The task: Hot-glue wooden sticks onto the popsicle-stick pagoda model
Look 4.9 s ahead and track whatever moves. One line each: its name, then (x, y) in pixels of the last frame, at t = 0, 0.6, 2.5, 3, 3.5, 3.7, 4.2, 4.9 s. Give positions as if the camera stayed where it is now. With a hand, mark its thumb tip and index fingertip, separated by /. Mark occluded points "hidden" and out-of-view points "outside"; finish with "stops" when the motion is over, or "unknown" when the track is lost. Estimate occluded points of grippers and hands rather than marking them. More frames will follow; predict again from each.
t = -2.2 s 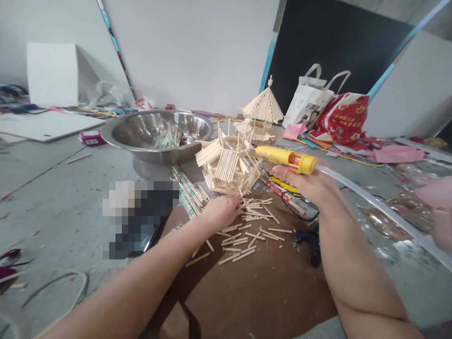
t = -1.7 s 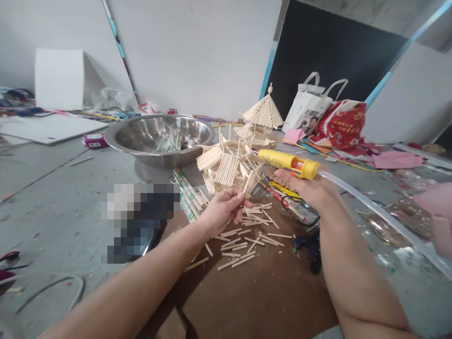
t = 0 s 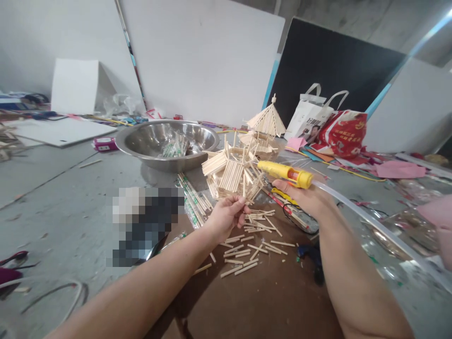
short wooden stick: hidden hidden hidden hidden (229, 185) (223, 174) (221, 173) (223, 177)
left hand: (247, 199)/(243, 204) (222, 191)/(217, 196) (210, 233)/(214, 238) (212, 240)/(212, 243) (227, 195)/(227, 199) (221, 184)/(217, 190) stops

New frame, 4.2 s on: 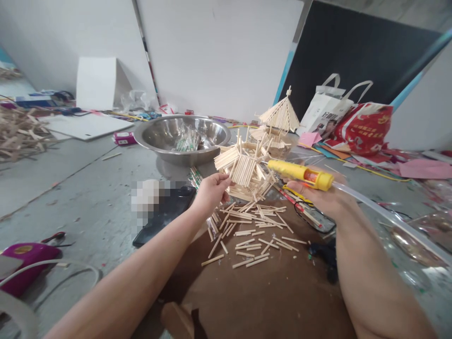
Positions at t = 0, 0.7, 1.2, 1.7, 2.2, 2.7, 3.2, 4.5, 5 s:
yellow hot glue gun: (300, 173) (299, 174) (296, 175) (272, 158) (264, 152) (262, 150) (262, 149) (259, 163) (255, 164)
right hand: (288, 183)/(294, 182) (287, 183)/(293, 182) (285, 184)/(289, 183) (264, 167)/(269, 165) (256, 163)/(258, 158) (251, 161)/(259, 157) (253, 160)/(258, 156) (253, 174)/(255, 170) (250, 175)/(253, 172)

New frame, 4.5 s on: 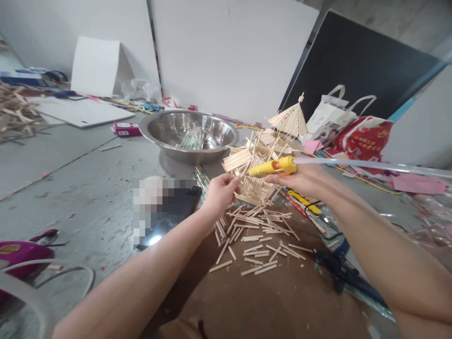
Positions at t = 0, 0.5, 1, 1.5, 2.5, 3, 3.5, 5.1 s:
yellow hot glue gun: (274, 168) (271, 168) (279, 165) (280, 158) (278, 161) (284, 168) (289, 176) (276, 163)
right hand: (269, 178)/(268, 173) (266, 179)/(266, 176) (271, 175)/(272, 170) (271, 167)/(271, 162) (271, 170)/(274, 166) unknown

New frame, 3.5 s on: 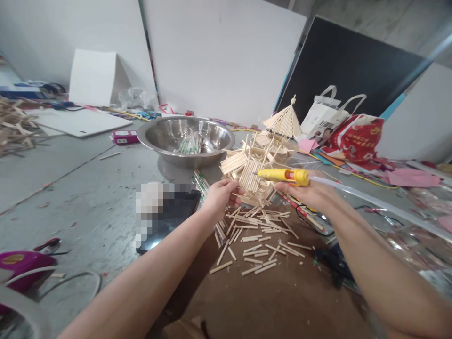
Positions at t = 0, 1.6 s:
yellow hot glue gun: (284, 176) (271, 164)
right hand: (277, 185)/(280, 184) (263, 174)/(267, 171)

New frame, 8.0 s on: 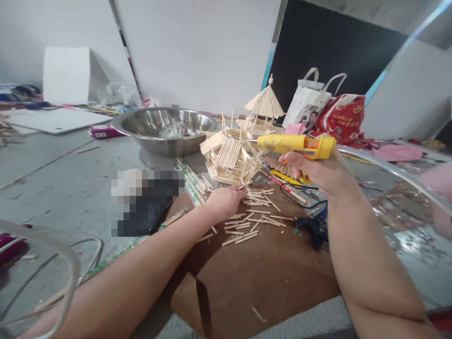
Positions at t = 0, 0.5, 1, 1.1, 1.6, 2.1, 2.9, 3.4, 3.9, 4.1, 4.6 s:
yellow hot glue gun: hidden hidden hidden (290, 148) (287, 148) (283, 149) (280, 151) (276, 153) (274, 153) stops
short wooden stick: hidden hidden hidden hidden (245, 171) (241, 166) (240, 159) stops
left hand: (240, 200)/(246, 200) (238, 202)/(242, 204) (243, 199)/(244, 200) (244, 199)/(243, 201) (242, 189)/(245, 189) (241, 175)/(241, 181) (240, 171)/(238, 175) stops

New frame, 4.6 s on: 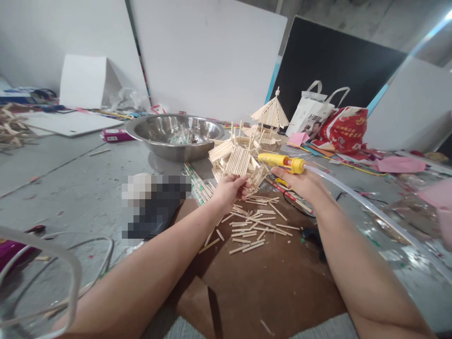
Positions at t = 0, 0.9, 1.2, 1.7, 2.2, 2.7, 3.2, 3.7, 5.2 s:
yellow hot glue gun: (282, 162) (279, 162) (279, 159) (277, 156) (276, 155) (277, 155) (272, 165) (272, 165) (275, 162)
short wooden stick: (248, 167) (248, 170) (247, 171) (247, 171) (247, 171) (247, 170) (251, 178) (250, 178) (247, 167)
left hand: (249, 177)/(246, 182) (250, 180)/(246, 183) (249, 181)/(245, 185) (249, 182)/(245, 187) (249, 181)/(245, 186) (249, 181)/(246, 186) (254, 187)/(251, 192) (254, 186)/(250, 191) (249, 177)/(245, 182)
right hand: (274, 168)/(279, 174) (271, 169)/(274, 171) (270, 166)/(275, 165) (269, 164)/(273, 163) (268, 163)/(273, 160) (271, 164)/(272, 159) (263, 173)/(266, 171) (262, 174)/(267, 171) (265, 167)/(271, 168)

